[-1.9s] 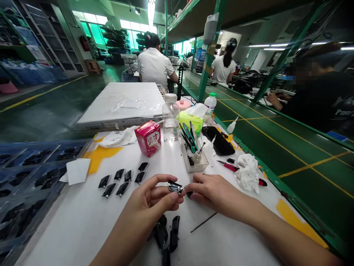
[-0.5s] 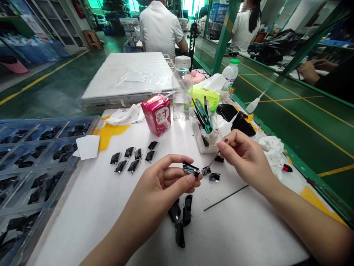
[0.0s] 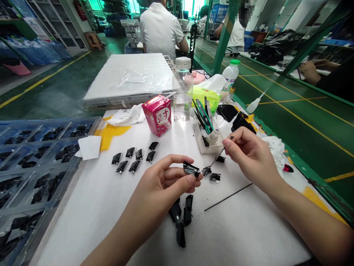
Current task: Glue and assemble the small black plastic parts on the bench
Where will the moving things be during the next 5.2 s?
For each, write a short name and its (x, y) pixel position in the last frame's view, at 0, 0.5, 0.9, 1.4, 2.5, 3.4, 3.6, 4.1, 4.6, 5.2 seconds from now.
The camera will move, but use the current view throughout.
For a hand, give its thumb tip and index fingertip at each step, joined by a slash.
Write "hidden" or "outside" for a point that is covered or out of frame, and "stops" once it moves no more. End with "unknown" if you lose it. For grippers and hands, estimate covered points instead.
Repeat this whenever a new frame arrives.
black plastic housing with metal pin: (191, 170) (192, 171) (188, 169) (188, 168) (204, 185) (209, 188) (210, 189) (213, 189) (212, 188) (208, 193)
small black plastic cover: (207, 171) (207, 171) (205, 172) (206, 172) (208, 190) (207, 191) (208, 192) (211, 192) (212, 191) (208, 195)
thin metal applicator with dark knob: (221, 153) (226, 131) (215, 127) stops
left hand: (199, 173)/(193, 164) (200, 174)/(194, 166) (197, 172)/(191, 164) (196, 172)/(191, 162) (199, 191)/(208, 180) (205, 198)/(215, 186) (204, 198)/(213, 191) (204, 200)/(212, 195) (202, 199)/(218, 198) (203, 199)/(212, 201)
right hand: (223, 140)/(231, 147) (240, 131)/(243, 126) (211, 179)/(203, 175) (210, 172)/(204, 173) (227, 181)/(214, 187) (223, 183)/(214, 187) (224, 184)/(213, 187) (234, 189)/(219, 191) (227, 188)/(218, 190) (214, 194)/(205, 198)

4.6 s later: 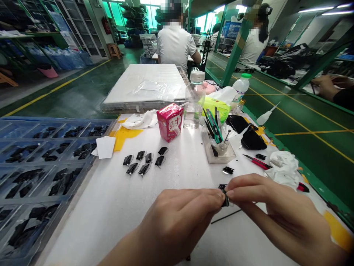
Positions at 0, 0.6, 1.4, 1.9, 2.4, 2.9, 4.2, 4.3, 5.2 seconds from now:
black plastic housing with metal pin: (224, 198) (220, 203) (216, 212) (203, 187) (202, 186) (211, 195) (212, 191) (209, 189) (213, 194)
small black plastic cover: (226, 201) (221, 203) (217, 213) (204, 189) (203, 187) (211, 195) (212, 191) (209, 189) (213, 194)
long thin rod with orange tip: (235, 212) (235, 212) (235, 212) (235, 212) (229, 219) (224, 203) (238, 201) (241, 204) (248, 230)
left hand: (213, 208)/(231, 210) (215, 209)/(225, 212) (227, 208)/(221, 217) (205, 180)/(200, 189) (205, 175)/(203, 179) (221, 205)/(225, 202) (218, 200)/(227, 205) (212, 191)/(221, 199) (201, 196)/(214, 191)
right hand: (239, 201)/(230, 201) (225, 205)/(216, 209) (227, 216)/(212, 215) (222, 215)/(215, 200) (224, 220)/(223, 231) (232, 205)/(223, 212) (234, 206)/(227, 207) (238, 206)/(235, 210) (218, 212)/(217, 218)

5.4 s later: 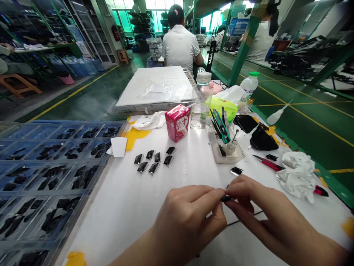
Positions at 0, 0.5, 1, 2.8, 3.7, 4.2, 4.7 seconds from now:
black plastic housing with metal pin: (226, 198) (178, 158) stops
small black plastic cover: (226, 198) (178, 158) stops
white squeeze glue bottle: (245, 142) (245, 142) (246, 141) (239, 184) (286, 224) (330, 228) (333, 226)
black plastic housing with metal pin: hidden (174, 197) (175, 195) (212, 182) (227, 198) stops
left hand: (216, 202)/(231, 200) (176, 159)/(178, 152) (178, 200)/(184, 193) (227, 193)/(219, 178) (230, 191)/(223, 187) (240, 209)/(225, 196) (233, 209)/(227, 199)
right hand: (234, 201)/(229, 205) (233, 190)/(224, 177) (247, 143)/(251, 136) (239, 178)/(228, 171) (242, 210)/(235, 188) (324, 246)/(268, 220) (308, 223)/(268, 220)

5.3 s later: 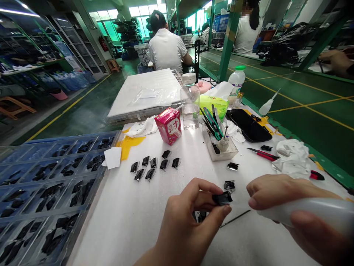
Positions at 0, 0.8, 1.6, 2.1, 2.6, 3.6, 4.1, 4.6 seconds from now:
thin metal applicator with dark knob: (226, 132) (226, 132) (226, 132) (226, 132) (226, 132) (238, 161) (233, 169) (233, 169)
white squeeze glue bottle: (313, 214) (313, 214) (311, 206) (312, 205) (256, 135) (237, 141) stops
black plastic housing with metal pin: (222, 198) (222, 200) (222, 198) (221, 198) (203, 178) (198, 175) stops
left hand: (228, 207)/(222, 200) (227, 209)/(221, 199) (228, 205)/(221, 198) (228, 205)/(221, 199) (212, 183)/(201, 177) (210, 180)/(198, 174) (207, 178)/(194, 171) (207, 177)/(195, 171)
right hand: (293, 218)/(258, 214) (300, 219)/(258, 211) (294, 207)/(262, 204) (297, 209)/(264, 205) (247, 138)/(241, 132) (251, 136)/(257, 143) (232, 149)/(241, 157) (233, 149)/(244, 157)

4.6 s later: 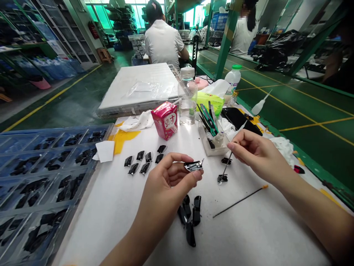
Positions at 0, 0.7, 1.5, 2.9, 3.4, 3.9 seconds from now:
thin metal applicator with dark knob: (227, 162) (231, 159) (218, 133) stops
black plastic housing with metal pin: (194, 166) (193, 167) (195, 168) hidden (209, 179) (216, 190)
small black plastic cover: (222, 178) (222, 178) (222, 178) (213, 173) (222, 189) (220, 191)
right hand: (228, 143)/(237, 151) (230, 142)/(241, 150) (227, 165)/(226, 159) (223, 170)/(220, 176) (244, 184)/(225, 187) (240, 184)/(225, 187)

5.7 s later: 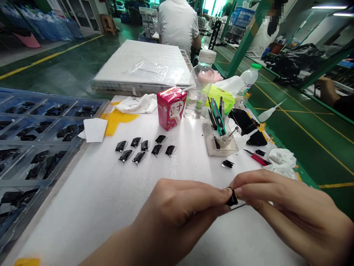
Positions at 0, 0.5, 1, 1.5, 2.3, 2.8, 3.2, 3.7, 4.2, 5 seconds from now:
long thin rod with orange tip: (240, 206) (240, 206) (240, 206) (240, 206) (240, 206) (240, 206) (240, 206) (240, 206) (234, 211) hidden
black plastic housing with metal pin: (231, 197) (235, 199) (239, 202) (224, 197) (233, 200) (237, 206) (234, 206) (224, 193) (198, 166) (217, 192)
small black plastic cover: (233, 199) (236, 201) (240, 204) (225, 196) (235, 200) (238, 206) (235, 206) (225, 193) (198, 166) (217, 192)
left hand: (223, 209)/(245, 206) (230, 211)/(247, 209) (230, 211)/(251, 209) (222, 206)/(229, 207) (226, 205)/(232, 204) (222, 208)/(236, 213) (219, 207)/(233, 208) (214, 198)/(230, 196) (204, 167)/(198, 168) (215, 205)/(226, 196)
right hand: (252, 200)/(238, 202) (255, 198)/(242, 203) (257, 206)/(242, 204) (232, 207)/(225, 197) (242, 209)/(245, 207) (239, 217)/(239, 207) (236, 212)/(241, 208) (232, 197)/(227, 196) (223, 210)/(217, 224) (233, 199)/(222, 197)

